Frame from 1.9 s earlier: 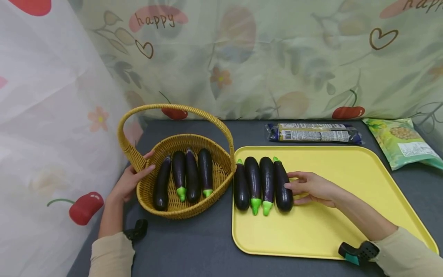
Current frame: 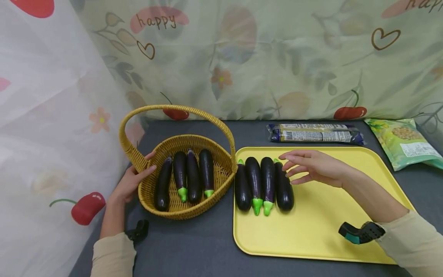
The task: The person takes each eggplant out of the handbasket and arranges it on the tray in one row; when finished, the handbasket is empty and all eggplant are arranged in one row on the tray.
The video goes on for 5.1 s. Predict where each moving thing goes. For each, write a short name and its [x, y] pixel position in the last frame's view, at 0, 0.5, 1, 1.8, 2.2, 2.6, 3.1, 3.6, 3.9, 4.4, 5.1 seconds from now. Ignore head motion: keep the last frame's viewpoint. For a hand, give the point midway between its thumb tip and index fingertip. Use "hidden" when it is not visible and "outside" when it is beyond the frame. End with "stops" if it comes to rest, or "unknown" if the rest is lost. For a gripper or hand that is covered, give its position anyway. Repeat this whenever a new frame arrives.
dark eggplant with green stem: [207, 173] [207, 173] [207, 173] [205, 173] [204, 171] [199, 170] [195, 172] [195, 167] [192, 162] [187, 168] [212, 181]
right hand: [280, 159] [230, 171] [200, 162] [207, 153] [206, 154] [198, 157] [194, 162] [194, 157] [192, 153] [189, 154] [212, 166]

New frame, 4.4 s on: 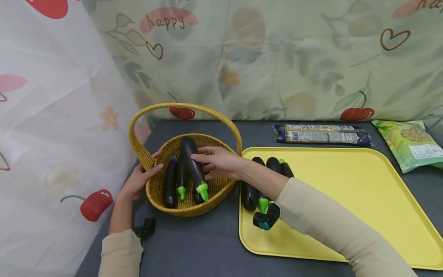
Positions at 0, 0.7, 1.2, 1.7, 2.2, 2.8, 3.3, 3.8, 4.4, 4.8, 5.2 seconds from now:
dark eggplant with green stem: [194, 167] [219, 179] [256, 188] [293, 180] [305, 177] [303, 180] stops
right hand: [196, 153] [218, 165] [254, 174] [290, 167] [302, 164] stops

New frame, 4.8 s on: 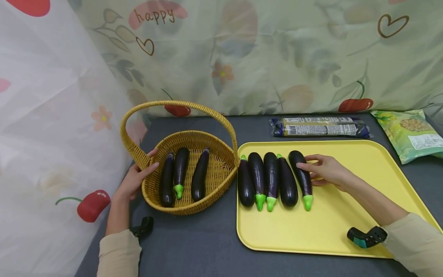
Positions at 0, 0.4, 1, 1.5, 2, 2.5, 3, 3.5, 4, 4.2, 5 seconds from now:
dark eggplant with purple stem: [199, 175] [199, 175] [199, 175] [199, 175] [199, 175] [199, 175] [199, 175] [199, 175] [190, 177] [189, 177] [186, 176]
right hand: [298, 161] [299, 161] [298, 160] [304, 145] [276, 152] [228, 165] [203, 159] [201, 159] [194, 164] [193, 166] [188, 166]

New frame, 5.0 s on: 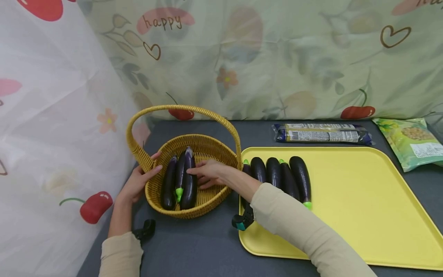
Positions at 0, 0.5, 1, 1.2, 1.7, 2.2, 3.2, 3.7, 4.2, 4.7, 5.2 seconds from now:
dark eggplant with purple stem: [189, 178] [185, 169] [183, 166] [188, 167] [209, 182] [241, 193] [315, 178] [327, 179] [326, 179] [326, 183] [319, 186]
right hand: [191, 169] [189, 158] [186, 150] [190, 151] [206, 160] [233, 173] [306, 160] [317, 163] [319, 163] [317, 167] [311, 168]

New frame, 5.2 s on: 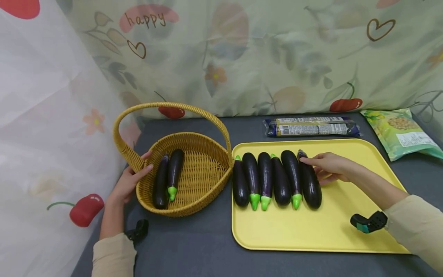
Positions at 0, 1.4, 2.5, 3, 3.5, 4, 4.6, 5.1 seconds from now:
dark eggplant with green stem: [174, 173] [174, 173] [174, 173] [174, 172] [174, 173] [174, 163] [188, 175] [222, 185]
right hand: [301, 162] [267, 153] [188, 162] [177, 164] [173, 169] [177, 158] [192, 167] [223, 179]

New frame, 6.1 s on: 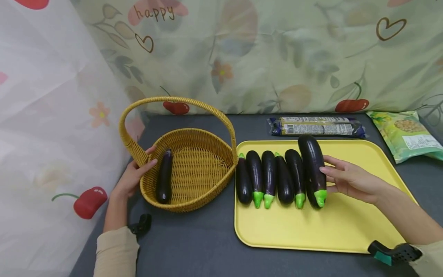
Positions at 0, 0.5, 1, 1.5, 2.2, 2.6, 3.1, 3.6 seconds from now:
dark eggplant with green stem: [314, 168] [333, 170] [328, 176] stops
right hand: [316, 161] [334, 163] [330, 169] [329, 165] [326, 162] [324, 163] [325, 162] [335, 143]

